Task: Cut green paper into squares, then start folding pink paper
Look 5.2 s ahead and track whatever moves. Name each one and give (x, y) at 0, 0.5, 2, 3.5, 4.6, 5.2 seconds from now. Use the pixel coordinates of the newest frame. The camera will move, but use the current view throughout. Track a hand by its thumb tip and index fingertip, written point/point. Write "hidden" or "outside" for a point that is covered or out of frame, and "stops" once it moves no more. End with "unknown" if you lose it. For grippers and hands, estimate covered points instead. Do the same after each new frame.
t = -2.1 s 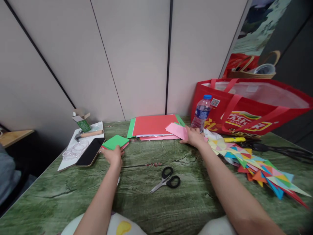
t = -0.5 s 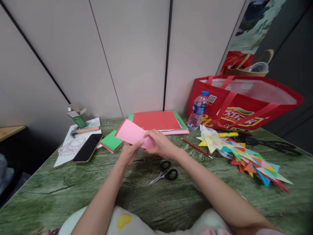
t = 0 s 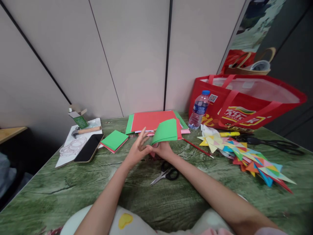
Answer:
stack of pink-topped paper strips: (164, 133) (136, 138) (120, 140) (152, 137) (143, 134) (144, 135)
left hand: (151, 147)/(145, 128) (146, 143)/(142, 131) (108, 128)/(99, 125) (137, 141)/(137, 135) (133, 140)/(132, 135) (134, 139)/(133, 135)
right hand: (146, 146)/(152, 130) (144, 158)/(143, 132) (142, 143)/(141, 147) (169, 132)/(166, 130) (156, 161)/(156, 149) (201, 182)/(208, 165)

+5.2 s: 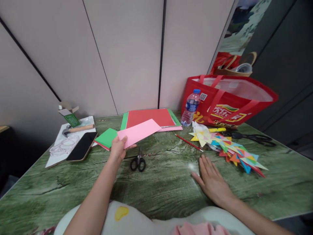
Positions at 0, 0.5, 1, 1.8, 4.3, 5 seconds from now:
stack of pink-topped paper strips: (139, 133) (139, 132) (138, 131) (140, 133) (155, 143) (155, 143)
left hand: (129, 137)/(128, 133) (128, 137)/(128, 133) (127, 136)/(127, 132) (129, 137)/(128, 133) (141, 142)/(140, 137) (141, 142)/(137, 132)

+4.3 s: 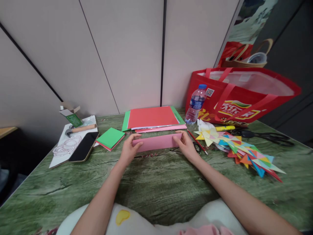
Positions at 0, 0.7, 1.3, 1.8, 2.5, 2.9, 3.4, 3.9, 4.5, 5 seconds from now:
stack of pink-topped paper strips: (157, 142) (157, 142) (157, 142) (157, 143) (158, 143) (160, 149) (163, 151) (162, 148) (162, 138) (162, 138)
left hand: (142, 142)/(142, 137) (143, 142)/(139, 132) (142, 142)/(141, 133) (142, 143)/(141, 135) (142, 144)/(141, 137) (144, 149)/(144, 142) (147, 152)/(147, 145) (146, 150)/(144, 143) (143, 147)/(142, 141) (139, 145)/(140, 142)
right hand: (174, 138)/(175, 133) (173, 138)/(174, 136) (174, 138)/(174, 136) (171, 141)/(175, 137) (171, 143)/(174, 138) (175, 146)/(174, 140) (183, 142)/(184, 143) (188, 127)/(175, 136) (160, 183)/(152, 178) unknown

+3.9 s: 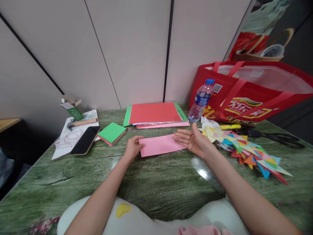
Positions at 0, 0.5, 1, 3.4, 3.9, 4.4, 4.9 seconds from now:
stack of pink-topped paper strips: (163, 145) (163, 135) stops
left hand: (147, 145)/(145, 139) (144, 142)/(143, 136) (140, 141)/(141, 137) unknown
right hand: (192, 124)/(177, 133) (160, 179)/(152, 174) unknown

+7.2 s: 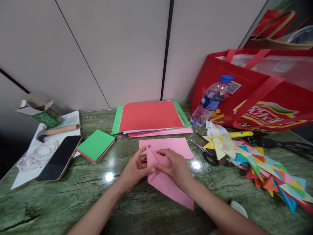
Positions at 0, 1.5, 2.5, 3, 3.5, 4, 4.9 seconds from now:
single pink paper strip: (168, 180) (163, 176) (165, 176) (164, 179) (164, 173) (164, 174) (165, 170)
left hand: (156, 170)/(150, 146) (145, 150)/(139, 151) (154, 161)/(150, 150) (152, 162)/(153, 155) (153, 161)/(152, 160) (152, 160)/(152, 159) (148, 157)/(150, 154)
right hand: (154, 164)/(157, 153) (153, 170)/(155, 164) (160, 159)/(160, 162) (161, 161)/(158, 162) (160, 162)/(158, 158) (158, 164)/(157, 158) (159, 161)/(159, 157)

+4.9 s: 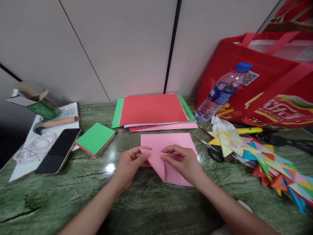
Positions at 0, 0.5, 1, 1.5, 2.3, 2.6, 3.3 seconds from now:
left hand: (150, 153)/(152, 150) (149, 153)/(152, 151) (146, 152)/(150, 149) (146, 152)/(149, 150) (144, 151)/(147, 149) stops

